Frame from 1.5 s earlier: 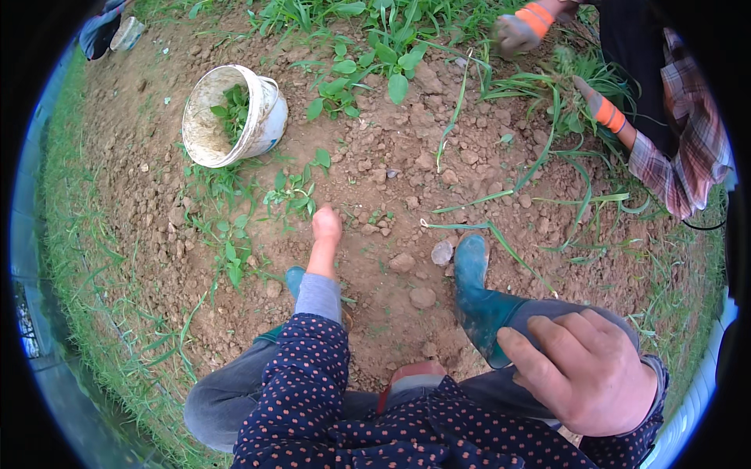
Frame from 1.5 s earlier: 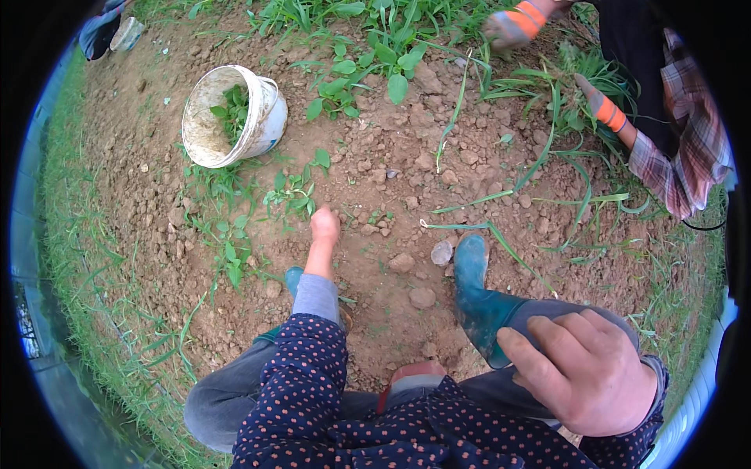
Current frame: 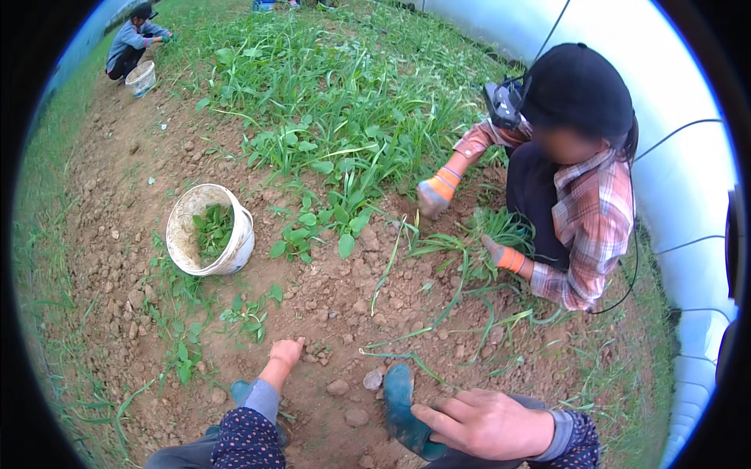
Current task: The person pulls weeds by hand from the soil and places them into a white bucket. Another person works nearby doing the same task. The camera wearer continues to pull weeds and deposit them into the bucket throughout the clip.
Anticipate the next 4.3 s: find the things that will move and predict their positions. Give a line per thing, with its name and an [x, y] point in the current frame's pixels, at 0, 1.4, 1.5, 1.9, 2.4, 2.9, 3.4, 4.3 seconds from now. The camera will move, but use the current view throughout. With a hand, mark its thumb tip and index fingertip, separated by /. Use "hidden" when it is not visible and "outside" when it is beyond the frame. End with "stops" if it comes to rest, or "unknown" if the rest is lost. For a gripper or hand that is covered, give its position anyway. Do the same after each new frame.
small clear plastic cup: [372, 380] [372, 380] [372, 380] [349, 377] [321, 372] [295, 366] [280, 369] [254, 372]
left hand: [298, 347]/[298, 346] [197, 229]/[187, 216] [219, 250]/[208, 231] [378, 389]/[375, 376] [322, 375]/[322, 368] [300, 361]/[297, 354] [309, 373]/[305, 368] [252, 360]/[247, 359]

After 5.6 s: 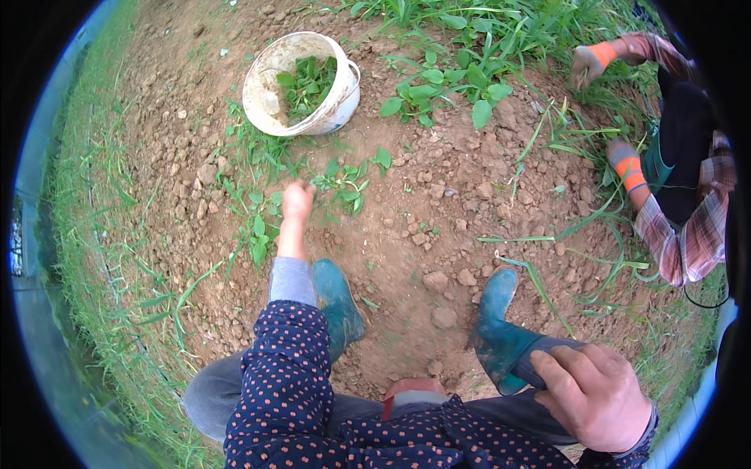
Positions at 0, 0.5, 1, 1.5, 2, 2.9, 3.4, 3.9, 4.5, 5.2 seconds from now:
left hand: [311, 180]/[304, 182] [327, 199]/[317, 213] [322, 209]/[315, 215] [314, 207]/[312, 201] [326, 216]/[324, 205] [344, 192]/[343, 177] [339, 186]/[331, 180] [338, 182]/[334, 183] [338, 185]/[333, 185] [341, 183]/[339, 185]
right hand: [548, 404]/[544, 357] [550, 402]/[546, 353] [549, 401]/[543, 352] [549, 401]/[544, 352] [555, 403]/[552, 356] [554, 399]/[550, 350] stops

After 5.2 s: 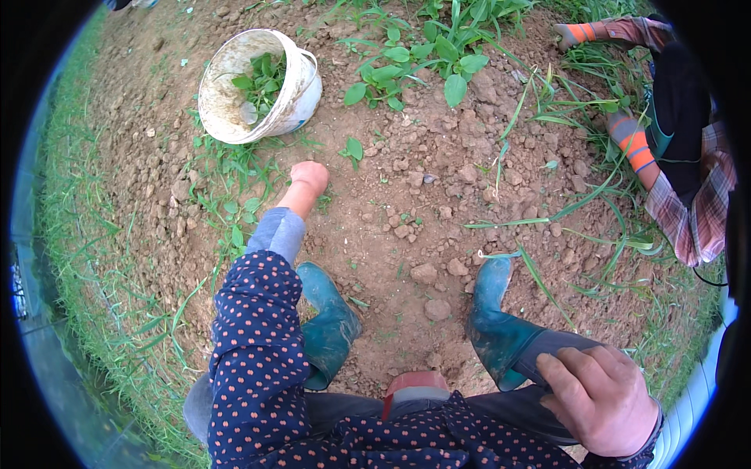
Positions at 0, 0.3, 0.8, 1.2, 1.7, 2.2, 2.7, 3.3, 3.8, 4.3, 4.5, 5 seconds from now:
bunch of pale-leaved weeds: [322, 195] [318, 194] [215, 205] [259, 89] hidden hidden hidden hidden hidden hidden hidden hidden
tuft of grass weeds: hidden hidden hidden hidden [254, 168] [254, 168] [254, 168] [254, 168] [254, 168] [255, 162] [257, 159] [258, 88]
left hand: [316, 179]/[315, 181] [314, 179]/[312, 180] [209, 185]/[201, 190] [211, 110]/[209, 112] [295, 176]/[286, 173] [288, 180]/[284, 173] [257, 103]/[243, 83] [348, 158]/[345, 145] [301, 152]/[300, 147] [285, 153]/[284, 156] [282, 160]/[281, 162] [230, 92]/[218, 74]

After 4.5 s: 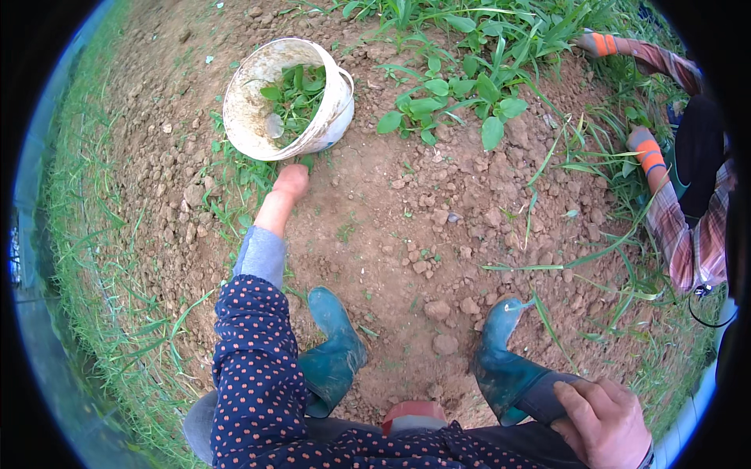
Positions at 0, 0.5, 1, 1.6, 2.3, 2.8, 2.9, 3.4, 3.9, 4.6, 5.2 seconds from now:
tuft of grass weeds: [278, 175] [291, 102] [291, 102] [291, 102] hidden hidden hidden hidden hidden hidden hidden
leafy green weed bunch: [256, 224] [256, 224] [256, 224] [256, 224] [256, 224] [256, 224] [256, 224] [256, 224] [260, 234] [265, 234] [256, 259]
left hand: [302, 178]/[301, 180] [262, 104]/[251, 82] [309, 187]/[294, 180] [288, 193]/[280, 189] [288, 186]/[280, 191] [271, 191]/[268, 192] [230, 206]/[236, 208] [257, 235]/[253, 227] [252, 235]/[251, 228] [256, 234]/[257, 235] [250, 261]/[250, 256]
right hand: [568, 421]/[563, 381] [563, 431]/[558, 401] [566, 399]/[554, 358] [567, 394]/[556, 352] [564, 393]/[550, 350] [567, 389]/[554, 349] [568, 390]/[555, 350] [567, 399]/[553, 358] [564, 396]/[547, 354] [560, 400]/[548, 357] [566, 394]/[555, 353]

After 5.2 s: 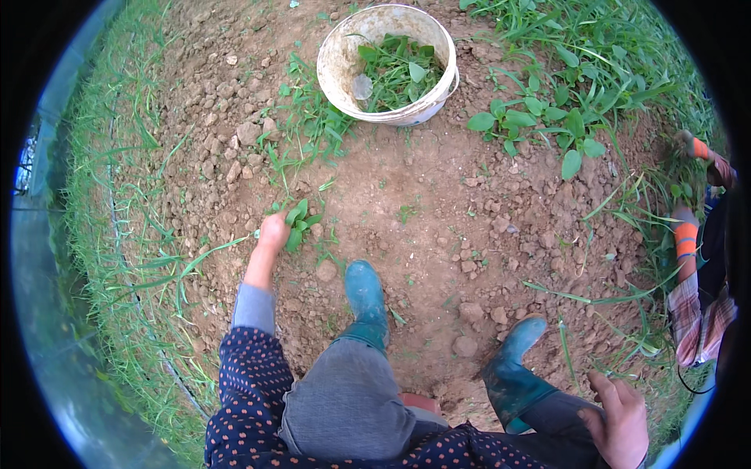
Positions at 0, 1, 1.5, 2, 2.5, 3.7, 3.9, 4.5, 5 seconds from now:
leafy green weed bunch: [300, 216] [323, 189] [379, 51] [398, 73] hidden hidden hidden hidden hidden
broad-leaved green weed: [295, 237] [295, 237] [295, 237] [295, 237] hidden [280, 211] [280, 210] [271, 230] [304, 234]
left hand: [289, 216]/[290, 211] [309, 189]/[312, 184] [371, 53]/[367, 37] [362, 136]/[359, 130] [338, 120]/[339, 122] [299, 221]/[291, 217] [295, 219]/[291, 216] [268, 226]/[265, 224] [288, 217]/[285, 211]
right hand: [590, 408]/[593, 371] [589, 409]/[593, 373] [586, 411]/[589, 372] [586, 407]/[589, 367] [592, 386]/[591, 348] [585, 411]/[586, 372] stops

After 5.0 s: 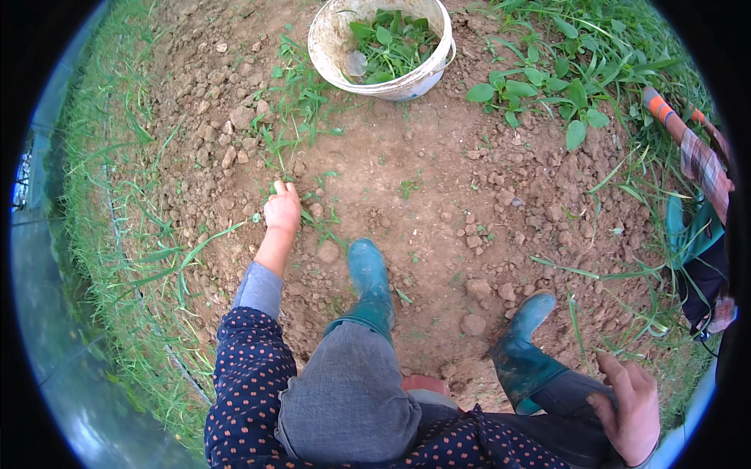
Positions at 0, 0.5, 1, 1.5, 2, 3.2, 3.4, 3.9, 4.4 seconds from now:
broad-leaved green weed: [304, 216] [293, 205] [283, 196] [280, 194] [332, 216] [326, 217] [327, 217] [385, 43] [385, 43]
left hand: [287, 199]/[284, 193] [296, 222]/[298, 221] [271, 198]/[269, 199] [275, 201]/[270, 197] [335, 223]/[320, 226] [320, 223]/[312, 219] [317, 222]/[314, 217] [350, 23]/[341, 8] [325, 199]/[322, 192]

